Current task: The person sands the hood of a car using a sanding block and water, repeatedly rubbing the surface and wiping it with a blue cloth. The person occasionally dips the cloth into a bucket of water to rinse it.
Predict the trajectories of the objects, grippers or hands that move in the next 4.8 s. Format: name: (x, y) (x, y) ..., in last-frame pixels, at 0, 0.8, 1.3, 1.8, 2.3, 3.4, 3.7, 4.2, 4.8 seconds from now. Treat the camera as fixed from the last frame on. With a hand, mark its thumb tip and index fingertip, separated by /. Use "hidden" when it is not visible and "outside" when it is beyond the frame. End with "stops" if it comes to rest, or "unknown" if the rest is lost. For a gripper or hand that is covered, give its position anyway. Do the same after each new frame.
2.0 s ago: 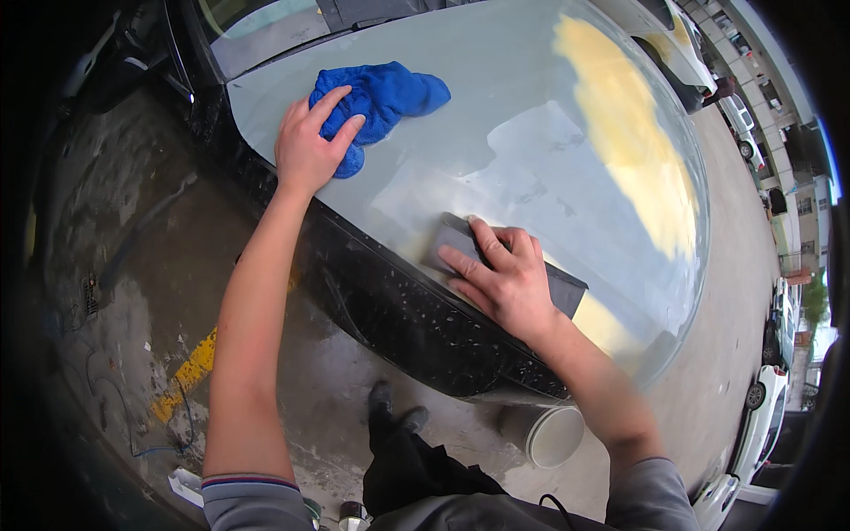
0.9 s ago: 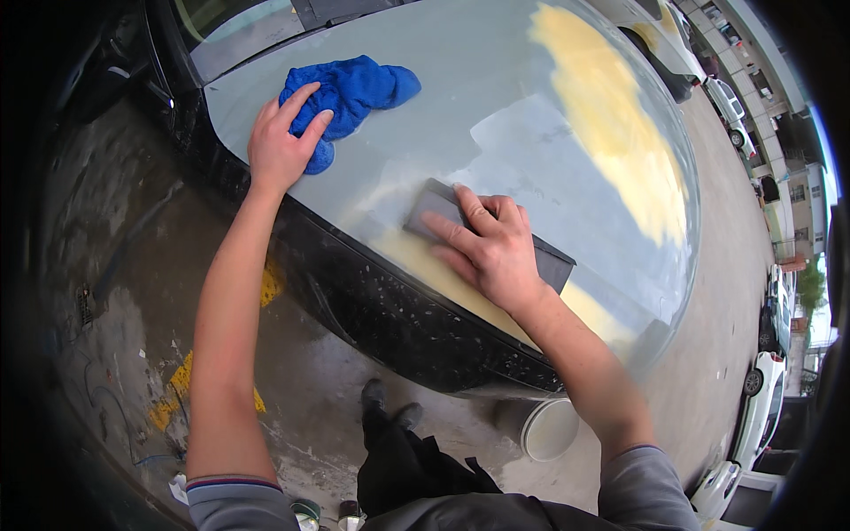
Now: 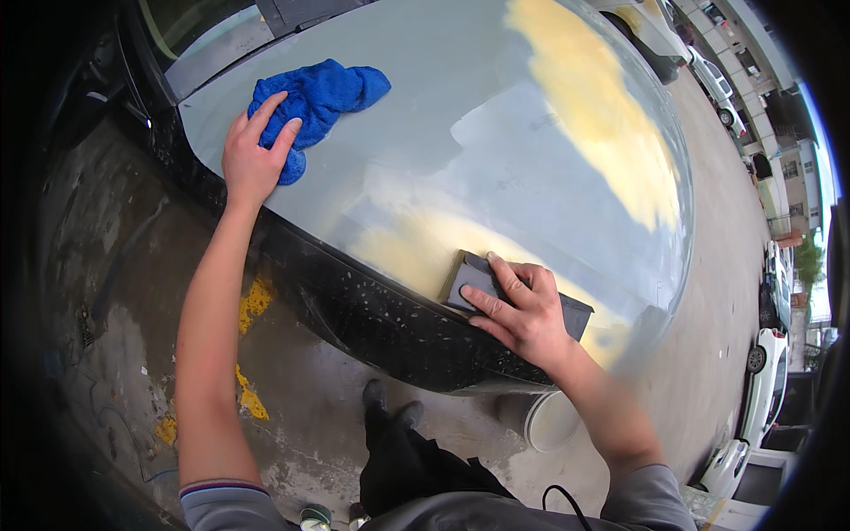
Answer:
dark gray sanding block: (517, 299) (521, 265) (524, 272) (539, 293) (499, 255) (479, 278) (451, 234) (464, 301) (490, 232)
right hand: (472, 307)/(458, 273) (481, 291)/(470, 259) (485, 294)/(475, 262) (493, 310)/(484, 277) (457, 279)/(443, 245) (432, 287)/(415, 253) (414, 261)/(393, 227) (427, 302)/(402, 274) (452, 263)/(435, 227)

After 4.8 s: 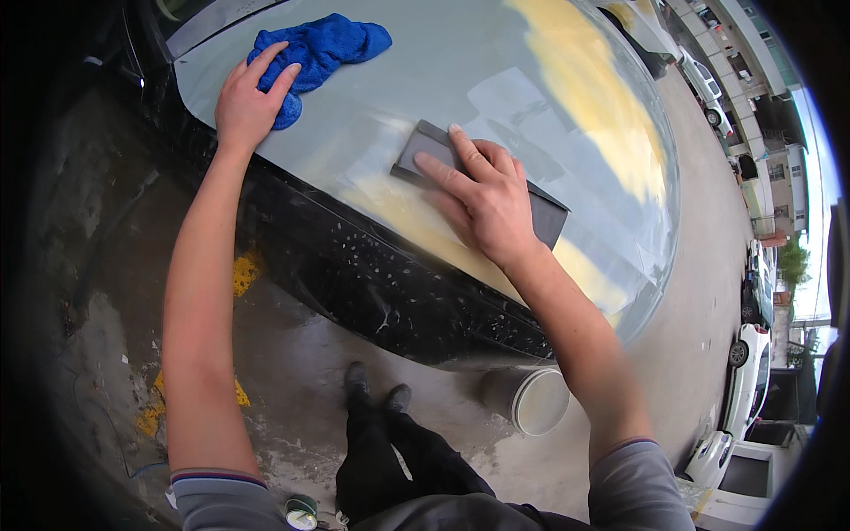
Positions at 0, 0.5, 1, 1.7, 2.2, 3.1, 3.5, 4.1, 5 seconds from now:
dark gray sanding block: (481, 187) (487, 226) (485, 279) (475, 256) (501, 280) (477, 192) (489, 210) (501, 223) (462, 212)
right hand: (441, 221)/(426, 180) (447, 246)/(439, 206) (441, 281)/(429, 249) (437, 260)/(423, 226) (458, 286)/(445, 254) (437, 215)/(424, 179) (448, 236)/(439, 200) (461, 250)/(451, 213) (418, 239)/(405, 199)

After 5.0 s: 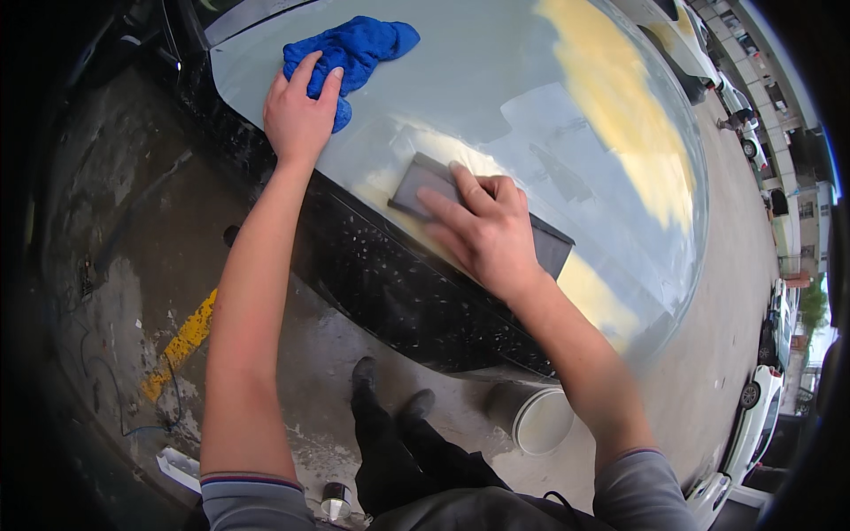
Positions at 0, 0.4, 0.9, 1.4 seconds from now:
dark gray sanding block: (482, 218) (496, 256) (522, 299) (497, 220)
right hand: (435, 239)/(426, 198) (449, 262)/(437, 223) (481, 301)/(475, 267) (460, 237)/(450, 196)

